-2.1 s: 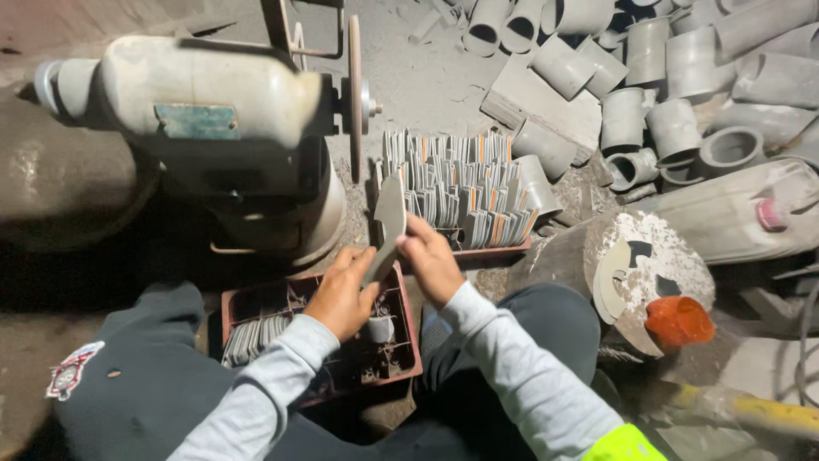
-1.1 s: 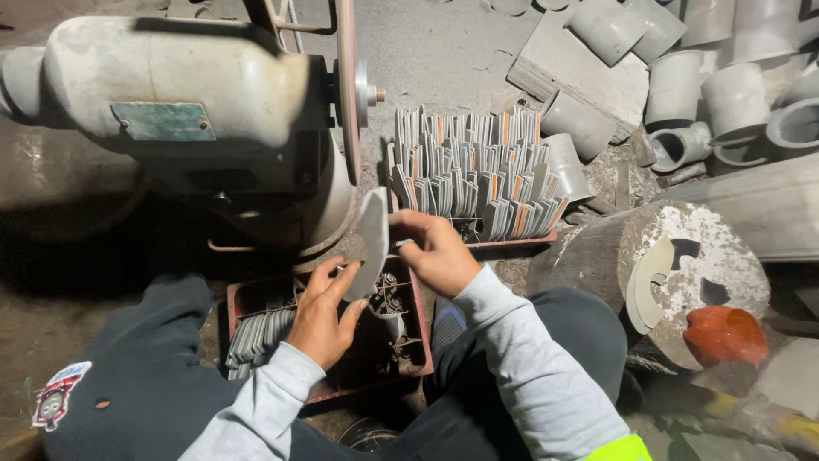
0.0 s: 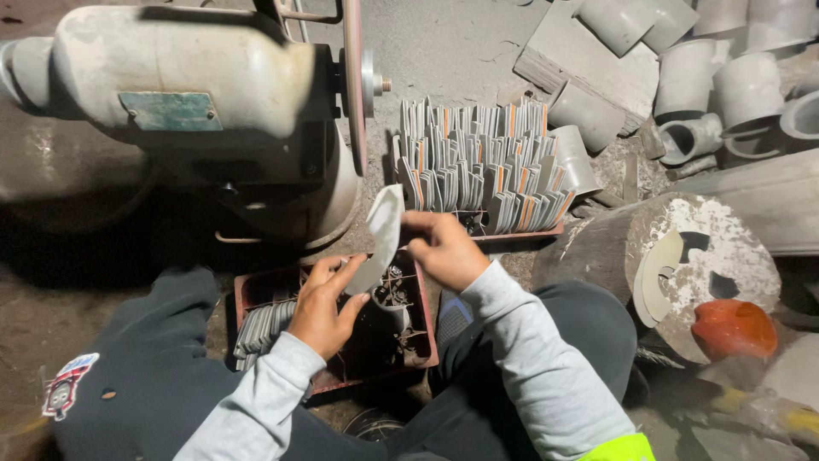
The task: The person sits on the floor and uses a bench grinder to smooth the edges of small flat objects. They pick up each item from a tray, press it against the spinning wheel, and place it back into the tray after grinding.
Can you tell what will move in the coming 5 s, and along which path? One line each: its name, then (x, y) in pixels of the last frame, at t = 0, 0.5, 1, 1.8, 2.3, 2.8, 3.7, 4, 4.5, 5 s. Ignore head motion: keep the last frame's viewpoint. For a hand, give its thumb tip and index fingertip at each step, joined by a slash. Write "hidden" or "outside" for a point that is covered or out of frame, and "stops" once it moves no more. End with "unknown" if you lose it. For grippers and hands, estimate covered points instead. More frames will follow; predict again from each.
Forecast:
curved light grey flat plastic piece: (383, 236) (371, 167) (366, 211) (370, 156) (385, 235) (389, 235) (370, 184) (363, 221) (364, 182) (353, 219)
left hand: (364, 298)/(361, 255) (373, 220)/(368, 197) (376, 266)/(381, 236) (366, 215)/(342, 240) (380, 304)/(368, 270) (388, 290)/(370, 214) (381, 237)/(389, 219) (378, 280)/(341, 230) (386, 247)/(391, 218) (368, 272)/(334, 222)
right hand: (410, 245)/(385, 220) (389, 176)/(374, 134) (390, 220)/(371, 179) (386, 168)/(373, 124) (407, 262)/(374, 232) (417, 230)/(409, 205) (392, 195)/(372, 156) (418, 233)/(401, 207) (386, 193)/(368, 155) (415, 235)/(393, 210)

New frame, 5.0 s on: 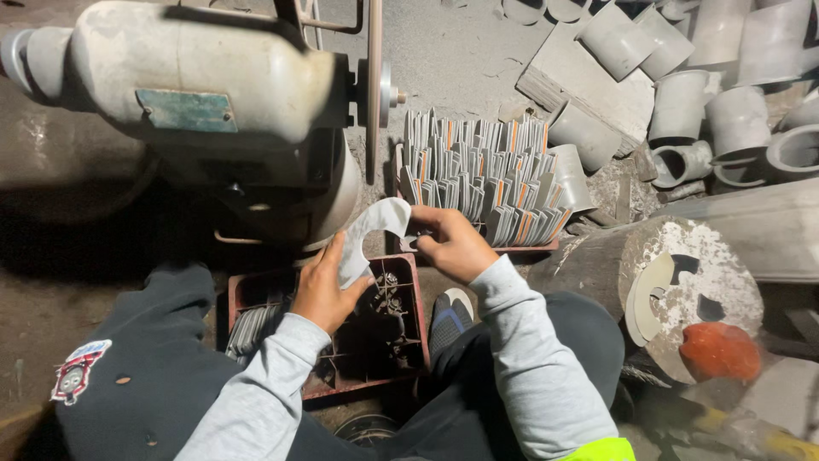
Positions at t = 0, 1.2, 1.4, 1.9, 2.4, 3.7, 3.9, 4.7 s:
curved light grey flat plastic piece: (365, 225) (382, 235) (401, 210) (378, 177) (372, 221) (401, 281) (411, 287) (411, 287)
left hand: (370, 277)/(339, 227) (367, 274)/(341, 210) (403, 288)/(380, 232) (379, 225)/(379, 198) (381, 278)/(389, 248) (371, 299)/(364, 263) (366, 305)/(359, 262) (393, 258)/(397, 234)
right hand: (420, 243)/(398, 217) (421, 239)/(419, 235) (412, 233)/(419, 221) (399, 184)/(384, 140) (404, 237)/(379, 190) (382, 320)/(383, 300) (381, 322)/(379, 303) (396, 206)/(393, 166)

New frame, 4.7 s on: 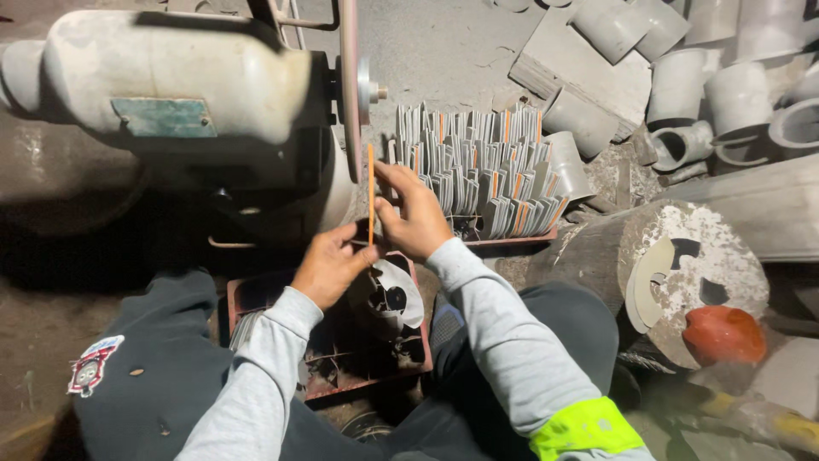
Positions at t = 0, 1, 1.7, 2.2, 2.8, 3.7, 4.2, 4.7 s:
curved orange flat plastic piece with dark marks: (371, 195) (368, 199) (359, 196) (378, 191) (362, 181) (367, 238) (357, 184) (360, 241)
left hand: (378, 253)/(382, 229) (372, 258)/(375, 228) (373, 265)/(377, 240) (379, 247)/(380, 220) (368, 237)/(377, 229) (386, 285)/(358, 218) (363, 207)/(374, 202) (381, 299)/(341, 247)
right hand: (379, 201)/(373, 161) (389, 211)/(369, 173) (383, 216)/(362, 174) (397, 209)/(379, 170) (379, 203)/(359, 154) (403, 210)/(398, 191) (379, 177)/(358, 134) (400, 245)/(378, 217)

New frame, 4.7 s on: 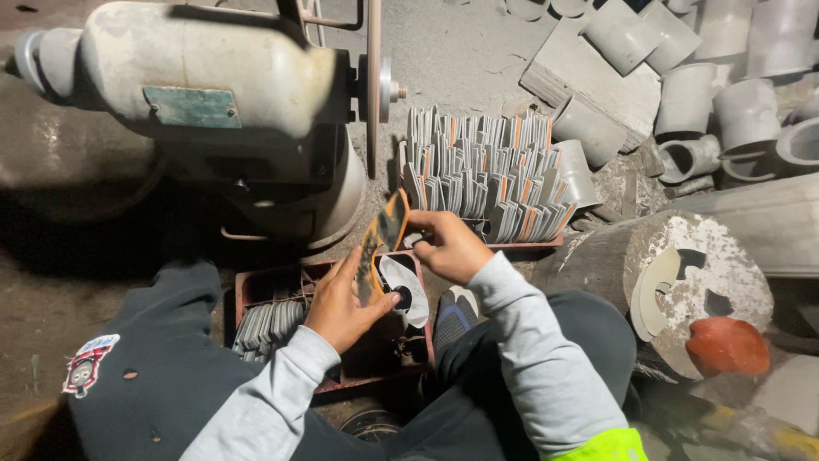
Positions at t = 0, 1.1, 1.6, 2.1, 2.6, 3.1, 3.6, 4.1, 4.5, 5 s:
curved orange flat plastic piece with dark marks: (376, 238) (378, 230) (381, 206) (377, 206) (385, 219) (376, 204) (375, 240) (400, 210) (394, 186) (378, 177)
left hand: (395, 298)/(357, 244) (397, 289)/(391, 252) (392, 255)/(394, 224) (381, 243)/(391, 217) (401, 287)/(366, 227) (381, 215)/(392, 206) (351, 286)/(361, 222) (416, 280)/(376, 232) (396, 242)/(399, 220) (387, 227)/(392, 207)
right hand: (417, 243)/(395, 216) (407, 234)/(384, 202) (402, 211)/(384, 179) (393, 201)/(377, 170) (417, 221)/(400, 203) (388, 186)/(377, 150) (426, 224)/(400, 218) (402, 236)/(411, 221) (407, 193)/(395, 160) (400, 181)/(383, 138)

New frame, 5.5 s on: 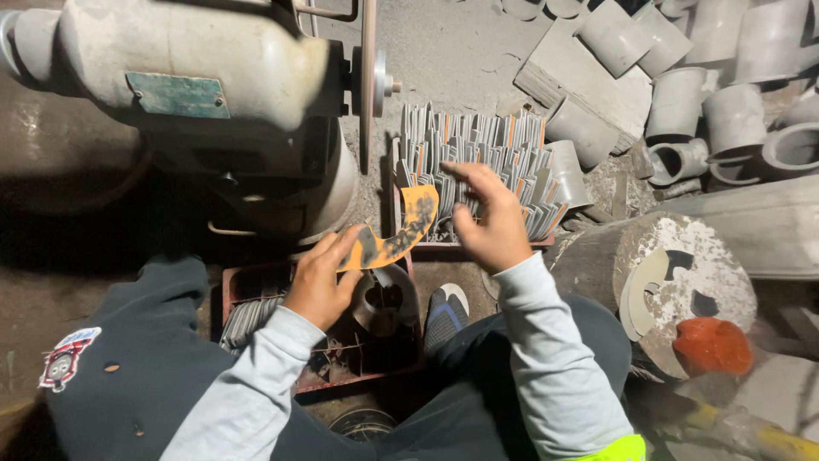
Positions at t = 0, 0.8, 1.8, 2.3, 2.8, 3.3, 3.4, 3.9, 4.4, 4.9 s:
curved orange flat plastic piece with dark marks: (398, 241) (379, 174) (396, 196) (379, 187) (376, 187) (394, 187) (384, 179) (377, 171) (399, 202) (379, 162)
left hand: (355, 274)/(356, 230) (379, 233)/(384, 207) (386, 263)/(381, 226) (386, 249)/(391, 226) (381, 257)/(389, 233) (393, 250)/(387, 218) (388, 231)/(392, 210) (379, 234)/(388, 221) (384, 272)/(374, 231) (381, 199)/(379, 188)
right hand: (457, 213)/(435, 175) (394, 182)/(381, 150) (411, 208)/(395, 180) (405, 199)/(385, 157) (398, 198)/(381, 163) (408, 208)/(393, 175) (403, 194)/(392, 150) (393, 196)/(380, 148) (415, 223)/(389, 191) (397, 165)/(386, 124)

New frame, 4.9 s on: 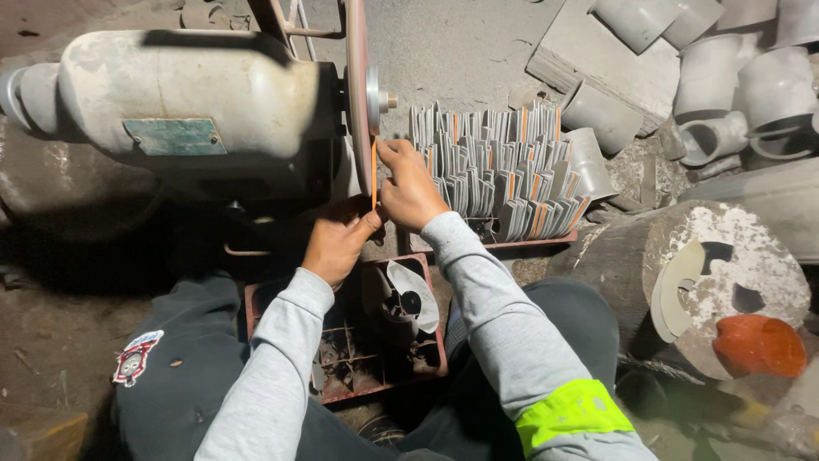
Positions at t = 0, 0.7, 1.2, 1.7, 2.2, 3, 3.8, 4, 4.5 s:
curved orange flat plastic piece with dark marks: (374, 179) (399, 249) (379, 226) (373, 195) (369, 225) (372, 205) (378, 242) (403, 220) (378, 192)
left hand: (377, 218)/(376, 206) (414, 320)/(407, 284) (390, 289)/(362, 227) (385, 249)/(379, 208) (388, 275)/(365, 231) (380, 252)/(369, 216) (361, 282)/(331, 222) (400, 291)/(364, 238) (386, 240)/(392, 214)
right hand: (392, 181)/(378, 140) (409, 289)/(397, 242) (412, 201)/(401, 190) (396, 194)/(369, 154) (395, 224)/(373, 194) (389, 198)/(370, 169) (413, 245)/(407, 233) (412, 239)/(421, 223) (398, 202)/(382, 157)

